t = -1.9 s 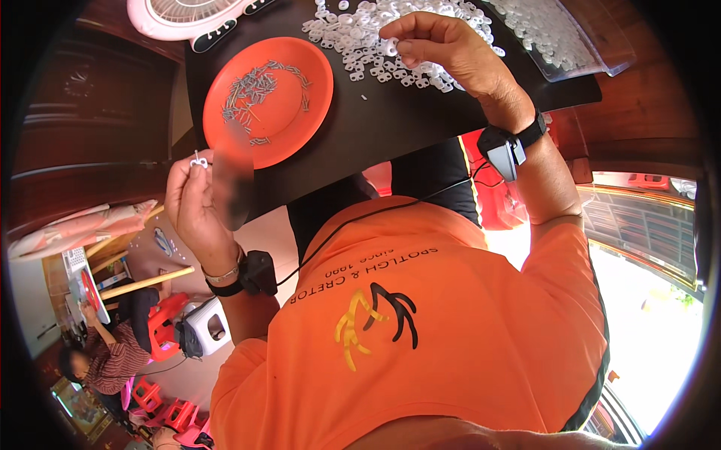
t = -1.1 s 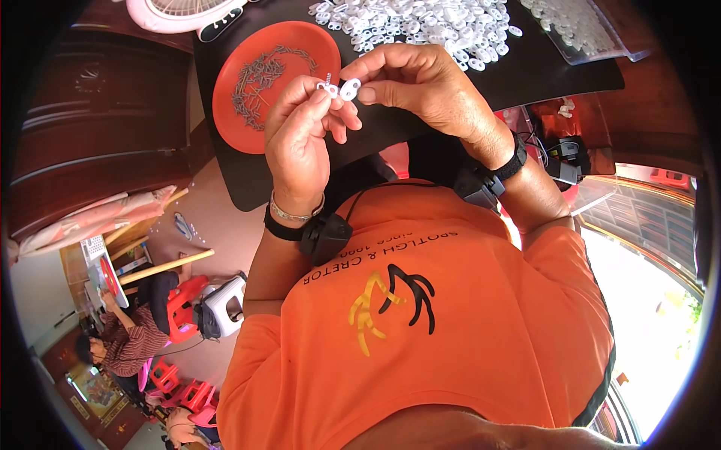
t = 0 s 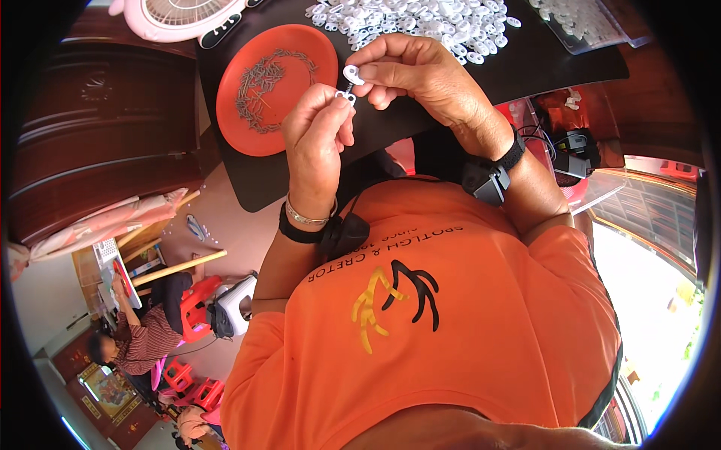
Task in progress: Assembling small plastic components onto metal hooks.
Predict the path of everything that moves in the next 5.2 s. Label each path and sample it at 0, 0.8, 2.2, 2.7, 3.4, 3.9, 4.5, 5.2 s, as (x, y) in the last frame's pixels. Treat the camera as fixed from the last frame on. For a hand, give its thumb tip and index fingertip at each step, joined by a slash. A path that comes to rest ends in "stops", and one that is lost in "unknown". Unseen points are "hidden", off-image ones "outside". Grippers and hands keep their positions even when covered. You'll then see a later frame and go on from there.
white two-hole plastic piece: (346, 98) (349, 100) (355, 105) (362, 116) hidden hidden hidden hidden
white oval plastic cap: (353, 74) (348, 91) (356, 104) (363, 115) hidden hidden hidden hidden
white two-hole plastic piece: hidden hidden hidden hidden hidden hidden (374, 100) (359, 110)
left hand: (338, 96)/(346, 114) (345, 101)/(350, 120) (334, 101)/(354, 113) (340, 107)/(359, 125) (317, 108)/(344, 120) (328, 113)/(352, 127) (369, 103)/(375, 118) (356, 110)/(364, 127)
right hand: (365, 68)/(350, 65) (363, 90)/(349, 84) (354, 121)/(351, 99) (361, 127)/(359, 111) outside (396, 47)/(399, 41) (376, 94)/(384, 96) (407, 10)/(406, 8)

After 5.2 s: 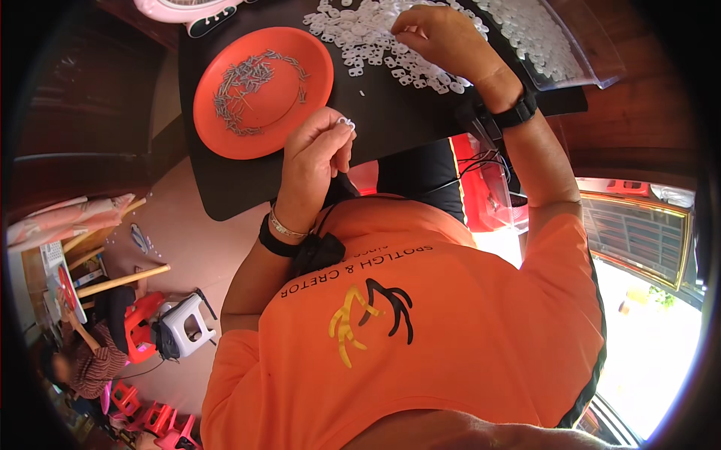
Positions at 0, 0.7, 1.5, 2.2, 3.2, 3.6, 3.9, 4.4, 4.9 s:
white two-hole plastic piece: (346, 123) (328, 140) (324, 141) (319, 134) (266, 100) (207, 112) (210, 117) (234, 120) (291, 105)
left hand: (344, 122)/(348, 140) (327, 144)/(332, 156) (322, 142)/(330, 155) (314, 137)/(324, 148) (265, 104)/(262, 104) (205, 114)/(219, 114) (206, 120)/(222, 119) (231, 123)/(248, 129) (289, 108)/(301, 118)
right hand: (402, 34)/(400, 32) (275, 73)/(280, 61) (293, 66)/(288, 62) (277, 63)/(272, 56) (249, 74)/(271, 87) (281, 80)/(282, 76) (270, 111)/(267, 107) (258, 81)/(252, 81) (291, 78)/(301, 95)

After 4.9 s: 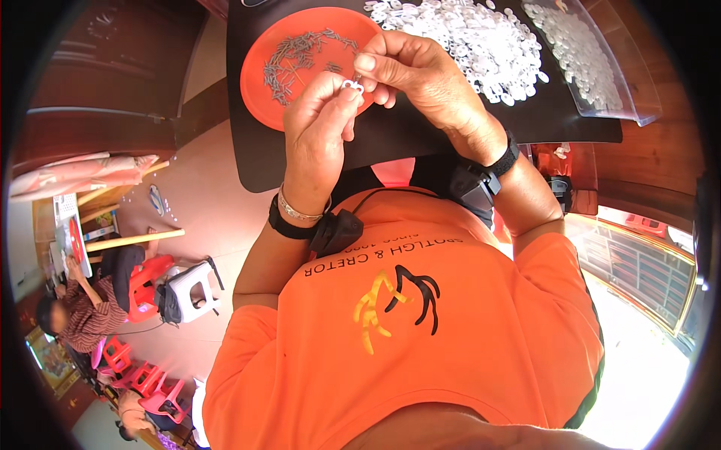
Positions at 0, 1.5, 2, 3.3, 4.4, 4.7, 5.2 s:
white two-hole plastic piece: (353, 87) (344, 97) (370, 89) (373, 98) (384, 83) (391, 90) (389, 99)
small metal pin: (356, 78) (349, 88) (375, 81) (379, 92) hidden hidden hidden
white oval plastic cap: hidden hidden (414, 33) (387, 83) (386, 81) (392, 88) (391, 99)
left hand: (351, 89)/(360, 102) (341, 98)/(347, 117) (366, 90)/(374, 106) (370, 99)/(371, 116) (371, 82)/(392, 97) (369, 81)/(388, 92) (370, 90)/(392, 108)
right hand: (359, 60)/(364, 79) (412, 29)/(408, 20) (420, 31)/(405, 23) (395, 79)/(379, 72) (391, 104)/(378, 69) (388, 108)/(384, 76) (389, 108)/(384, 85)

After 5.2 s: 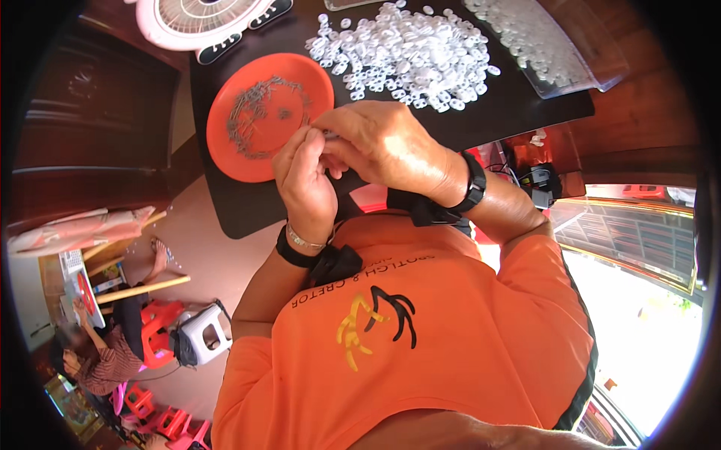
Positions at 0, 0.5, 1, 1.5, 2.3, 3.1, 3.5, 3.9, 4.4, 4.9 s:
white two-hole plastic piece: hidden hidden hidden hidden (306, 142) (278, 160) (277, 157) (283, 152) (277, 145) (292, 151)
left hand: (312, 132)/(337, 143) (302, 126)/(326, 120) (290, 140)/(313, 141) (291, 152)/(312, 155) (305, 149)/(328, 155) (278, 164)/(287, 175) (275, 163)/(287, 174) (277, 157)/(292, 167) (275, 150)/(291, 160) (286, 154)/(302, 164)
right hand: (333, 144)/(322, 125) outside (386, 65)/(379, 57) (367, 89)/(366, 82) (313, 138)/(310, 135) (302, 79)/(300, 77) (297, 80)/(291, 80) (279, 111)/(268, 101) (285, 148)/(292, 150) (287, 139)/(291, 143)

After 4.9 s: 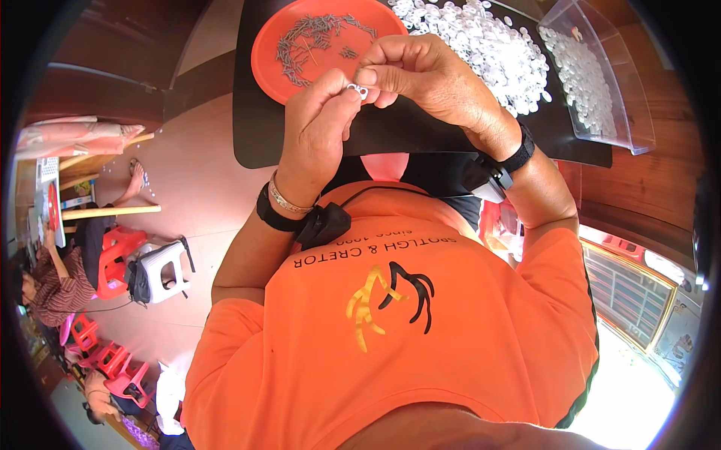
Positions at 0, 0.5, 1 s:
right hand: (362, 75)/(358, 83) (365, 81)/(368, 89) (368, 80)/(374, 91)

